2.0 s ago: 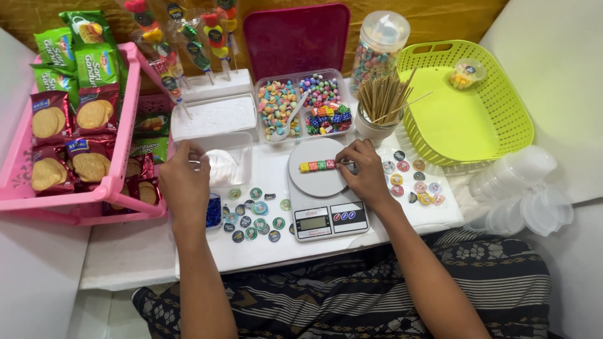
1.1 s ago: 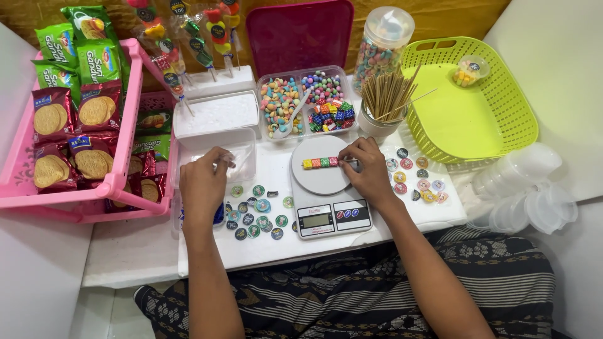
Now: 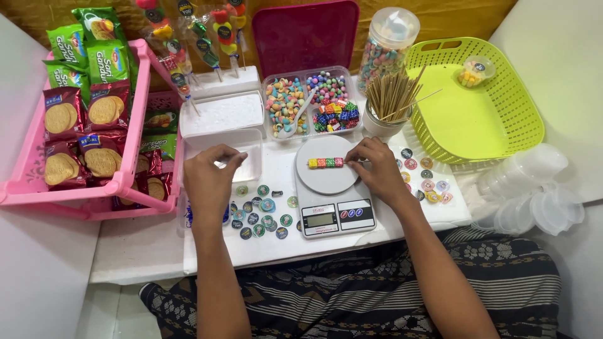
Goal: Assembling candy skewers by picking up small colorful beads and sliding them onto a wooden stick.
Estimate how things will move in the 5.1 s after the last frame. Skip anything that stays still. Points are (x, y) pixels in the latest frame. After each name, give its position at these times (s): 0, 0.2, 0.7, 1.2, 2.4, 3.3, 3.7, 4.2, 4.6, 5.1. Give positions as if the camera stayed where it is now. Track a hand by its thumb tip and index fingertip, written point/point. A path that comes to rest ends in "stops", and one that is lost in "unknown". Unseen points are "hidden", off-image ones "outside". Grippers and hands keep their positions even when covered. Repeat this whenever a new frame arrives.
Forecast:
small clear plastic bag: (236, 160) (247, 160) (299, 176) (322, 172) (319, 182) (315, 152) (317, 157) (311, 154) (306, 150) (310, 154)
left hand: (242, 156)/(240, 158) (252, 161)/(257, 163) (304, 166)/(300, 172) (326, 177)/(319, 164) (310, 165)/(317, 180) (284, 146)/(287, 156) (292, 151)/(300, 149) (285, 142)/(294, 168) (282, 141)/(289, 147) (285, 142)/(291, 165)
right hand: (348, 165)/(347, 162) (352, 164)/(351, 162) (325, 178)/(325, 169) (332, 168)/(338, 169) (334, 187)/(327, 176) (345, 167)/(342, 167) (346, 163)/(341, 166) (330, 189)/(321, 160) (336, 177)/(331, 145) (332, 182)/(324, 164)

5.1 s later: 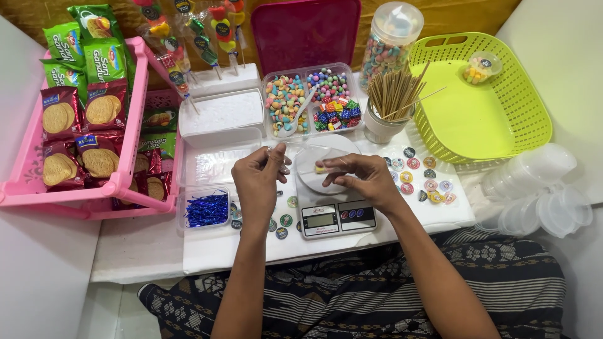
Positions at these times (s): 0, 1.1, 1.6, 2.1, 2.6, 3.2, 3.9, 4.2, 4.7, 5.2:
wooden skewer with colorful cube beads: (326, 169) (329, 167) (327, 168) (327, 170) (327, 170) (329, 170) (328, 170) (336, 164) (341, 162) (343, 163)
small clear plastic bag: (309, 153) (316, 157) (310, 155) (319, 156) (317, 156) (321, 156) (321, 166) (314, 162) stops
left hand: (283, 142)/(290, 165) (296, 146)/(297, 164) (284, 149)/(280, 161) (308, 168)/(306, 129) (301, 162)/(314, 147) (303, 172)/(305, 133) (315, 166)/(318, 159) (297, 161)/(300, 153) (285, 166)/(287, 157) (293, 170)/(294, 159)
right hand: (332, 181)/(323, 163) (332, 189)/(316, 154) (344, 166)/(323, 155) (353, 159)/(326, 159) (357, 154)/(331, 146) (354, 156)/(327, 158) (335, 176)/(319, 162) (342, 167)/(328, 155) (363, 158)/(361, 152) (375, 162)/(371, 158)

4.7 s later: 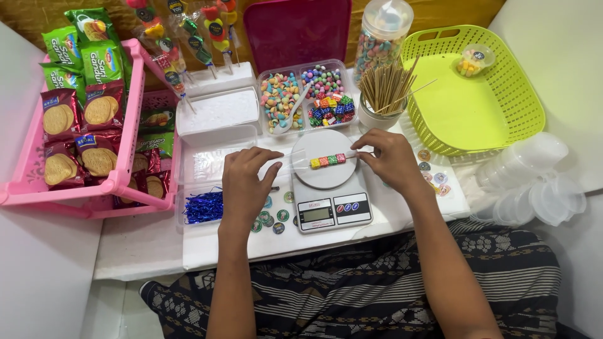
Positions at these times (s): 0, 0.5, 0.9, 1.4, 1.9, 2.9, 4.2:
wooden skewer with colorful cube beads: (335, 160) (338, 160) (347, 155) (355, 152) (360, 150) (356, 149) (338, 158)
small clear plastic bag: (301, 162) (306, 163) (318, 160) (320, 157) (324, 158) (317, 156) (327, 160)
left hand: (280, 164)/(281, 155) (287, 168)/(288, 157) (299, 163)/(301, 153) (304, 160)/(306, 149) (309, 163)/(310, 150) (317, 171)/(308, 143) (319, 171)/(318, 147)
right hand: (357, 155)/(354, 149) (369, 159)/(365, 155) (378, 154)/(375, 151) (385, 152)/(383, 147) (390, 150)/(386, 145) (386, 151)/(385, 147) (368, 157)/(364, 152)

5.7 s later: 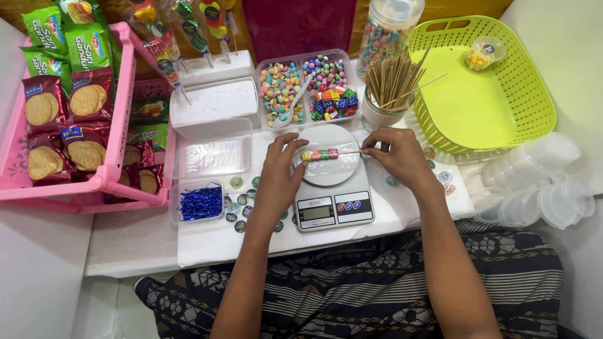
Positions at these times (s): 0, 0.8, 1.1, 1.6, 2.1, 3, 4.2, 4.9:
left hand: (304, 165)/(308, 141) (306, 160)/(298, 136) (288, 163)/(289, 141) (294, 160)/(297, 141) (301, 164)/(298, 138) (313, 163)/(316, 142) (323, 166)/(332, 149) (319, 159)/(324, 144)
right hand: (368, 154)/(364, 148) (361, 152)/(357, 149) (362, 151)/(359, 147) (363, 150)/(359, 147) (362, 151)/(358, 146) (366, 141)/(363, 135) (363, 149)/(360, 147) (350, 147)/(348, 143)

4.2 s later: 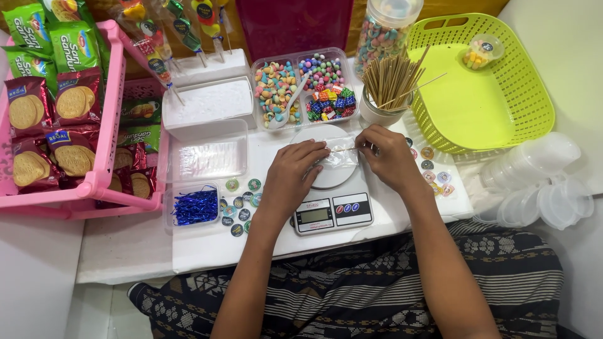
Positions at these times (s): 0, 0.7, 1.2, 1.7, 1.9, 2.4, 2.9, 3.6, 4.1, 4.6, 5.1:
small clear plastic bag: (334, 155) (329, 158) (328, 161) (332, 158) (332, 158) (332, 159) (333, 163) stops
left hand: (321, 167)/(329, 150) (317, 160)/(322, 144) (326, 168)/(328, 152) (327, 172)/(330, 158) (330, 171)/(331, 161) (329, 170)/(331, 163) (330, 169)/(332, 165) (327, 164)/(328, 160) (326, 162)/(325, 159) (325, 163)/(326, 155) (323, 169)/(327, 161)
right hand: (361, 149)/(358, 147) (348, 147)/(346, 143) (328, 171)/(331, 157) (340, 147)/(333, 138) (336, 149)/(332, 141) (339, 155)/(333, 143) (337, 154)/(336, 152) (337, 164)/(333, 158) (333, 177)/(333, 162) (332, 164)/(333, 164) (332, 172)/(333, 161)

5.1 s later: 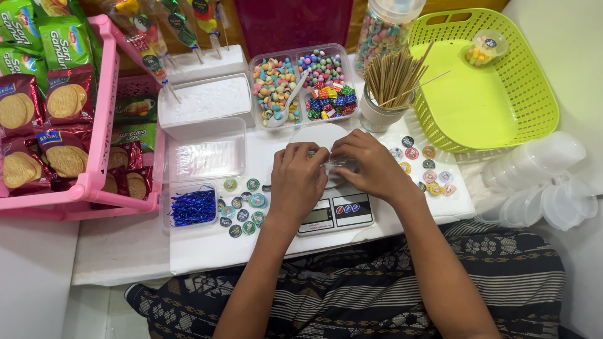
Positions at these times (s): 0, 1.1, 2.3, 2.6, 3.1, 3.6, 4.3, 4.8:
wooden skewer with colorful cube beads: (326, 160) (326, 157) (324, 158) (324, 157) (332, 137) (321, 148) (320, 145) (325, 141)
small clear plastic bag: (330, 165) (327, 159) (323, 159) (322, 159) (324, 138) (314, 148) stops
left hand: (323, 167)/(326, 159) (326, 160)/(324, 158) (321, 169)/(318, 167) (320, 170)/(318, 161) (309, 144)/(283, 128) (312, 146)/(313, 138) (308, 147)/(311, 139) (294, 152)/(291, 137)
right hand: (331, 171)/(332, 159) (332, 155)/(331, 154) (336, 159)/(329, 154) (338, 160)/(333, 156) (351, 140)/(348, 145) (341, 143)/(334, 140) (337, 140)/(331, 140) (342, 139)/(339, 143)

